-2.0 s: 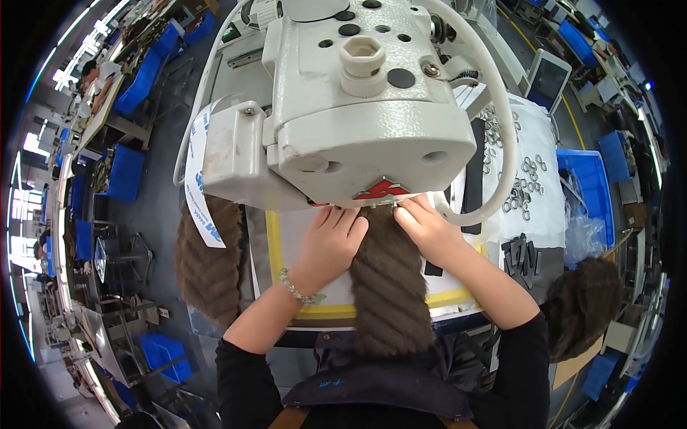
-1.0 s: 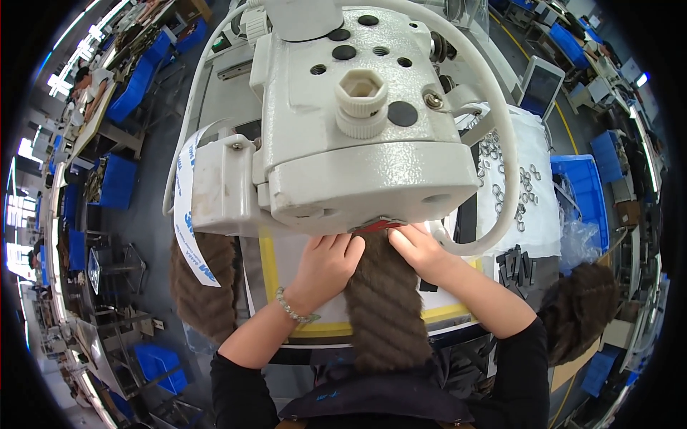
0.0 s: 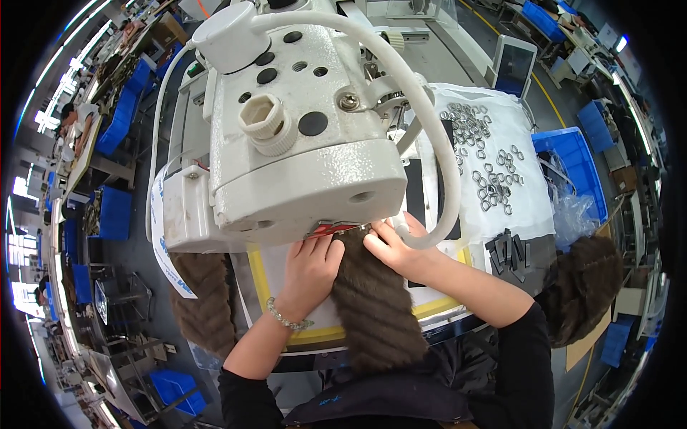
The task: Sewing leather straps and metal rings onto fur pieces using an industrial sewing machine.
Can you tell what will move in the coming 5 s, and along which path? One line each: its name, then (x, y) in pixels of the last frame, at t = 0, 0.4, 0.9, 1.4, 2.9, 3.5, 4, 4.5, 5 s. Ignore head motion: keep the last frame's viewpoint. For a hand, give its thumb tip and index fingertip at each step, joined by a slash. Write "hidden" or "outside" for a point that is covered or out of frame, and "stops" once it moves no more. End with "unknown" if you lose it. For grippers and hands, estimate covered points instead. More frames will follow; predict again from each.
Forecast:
small black leather tab: hidden hidden hidden hidden (503, 242) (393, 298) (361, 291) (357, 280) (353, 280)
metal D-ring: hidden hidden hidden hidden hidden hidden hidden (469, 168) (437, 210)
left hand: (332, 255)/(332, 253) (330, 256)/(331, 253) (334, 253)/(331, 255) (332, 257)/(331, 253) (370, 318)/(378, 274) (385, 298)/(390, 282) (357, 292)/(359, 285) (350, 287)/(349, 284) (347, 287)/(345, 287)
right hand: (375, 242)/(370, 240) (374, 240)/(372, 239) (377, 239)/(369, 234) (377, 236)/(370, 230) (504, 252)/(507, 234) (403, 304)/(411, 301) (468, 200)/(470, 187) (471, 175)/(472, 165) (440, 212)/(443, 208)

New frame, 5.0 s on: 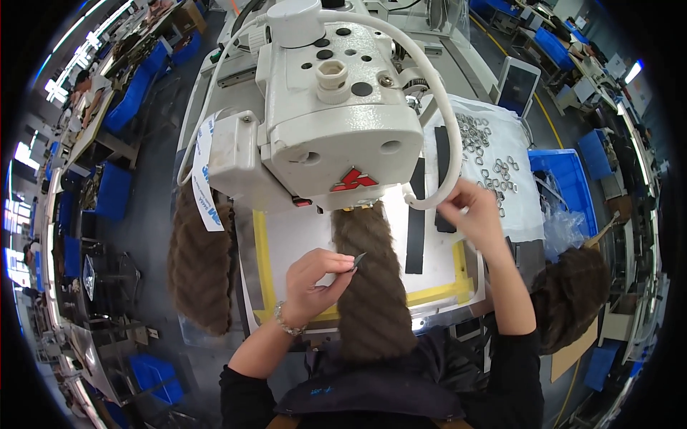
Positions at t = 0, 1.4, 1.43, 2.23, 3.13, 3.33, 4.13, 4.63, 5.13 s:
small black leather tab: (357, 260) (364, 241) (365, 239) (364, 225) (372, 214) (370, 214) (373, 211) (371, 210) (367, 211)
metal D-ring: (440, 206) (359, 234) (361, 232) (361, 221) hidden hidden (375, 213) (370, 213) (366, 213)
left hand: (351, 267)/(350, 265) (357, 259)/(360, 256) (357, 257)/(360, 254) (359, 245)/(365, 237) (355, 236)/(356, 221) (356, 233)/(352, 205) (354, 227)/(357, 209) (354, 233)/(358, 210) (345, 233)/(353, 212)
right hand: (443, 207)/(446, 204) (370, 246)/(367, 241) (371, 243)/(369, 239) (369, 234)/(369, 227) (379, 222)/(377, 212) (376, 223)/(376, 217) (382, 219)/(382, 212) (378, 219)/(377, 211) (375, 218)/(374, 212)

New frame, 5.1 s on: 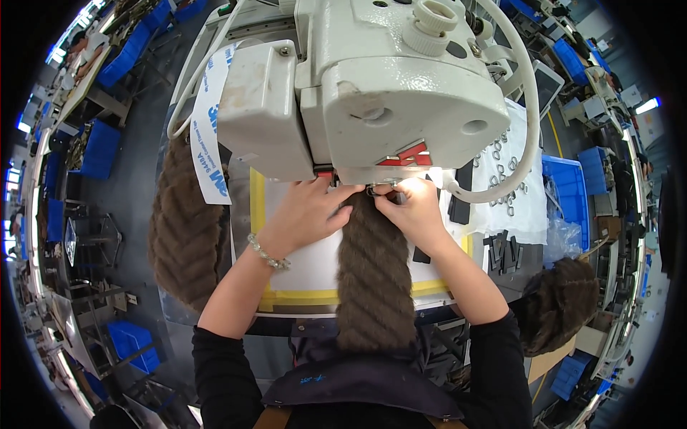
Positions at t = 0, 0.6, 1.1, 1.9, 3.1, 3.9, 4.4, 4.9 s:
right hand: (381, 198)/(380, 191) (379, 201)/(378, 192) (378, 207)/(376, 196) (378, 194)/(381, 188) (372, 193)/(375, 182) (379, 229)/(375, 190) stops

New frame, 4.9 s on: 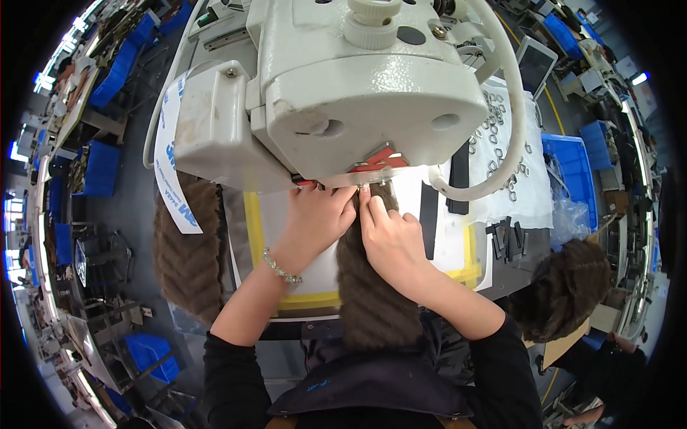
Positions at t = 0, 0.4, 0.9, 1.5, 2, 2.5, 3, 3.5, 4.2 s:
brown fur piece: (374, 272) (373, 271) (372, 272) (372, 270) (365, 268) (368, 268) (371, 264) (370, 266) (372, 311)
small black leather tab: hidden hidden hidden hidden hidden hidden hidden (361, 179) (368, 283)
metal D-ring: hidden hidden hidden hidden hidden hidden hidden (363, 187) (369, 296)
left hand: (346, 198)/(347, 191) (344, 202)/(350, 190) (340, 207)/(352, 189) (337, 208)/(342, 179) (324, 201)/(327, 178) (325, 211)/(333, 184) (335, 249)/(324, 204) (366, 223)/(356, 198) (366, 299)/(344, 247)
right hand: (375, 225)/(368, 187) (375, 226)/(368, 187) (375, 226)/(367, 186) (374, 221)/(367, 183) (365, 215)/(361, 179) (368, 225)/(361, 187) (375, 230)/(367, 188) (380, 258)/(374, 230) (380, 304)/(390, 300)

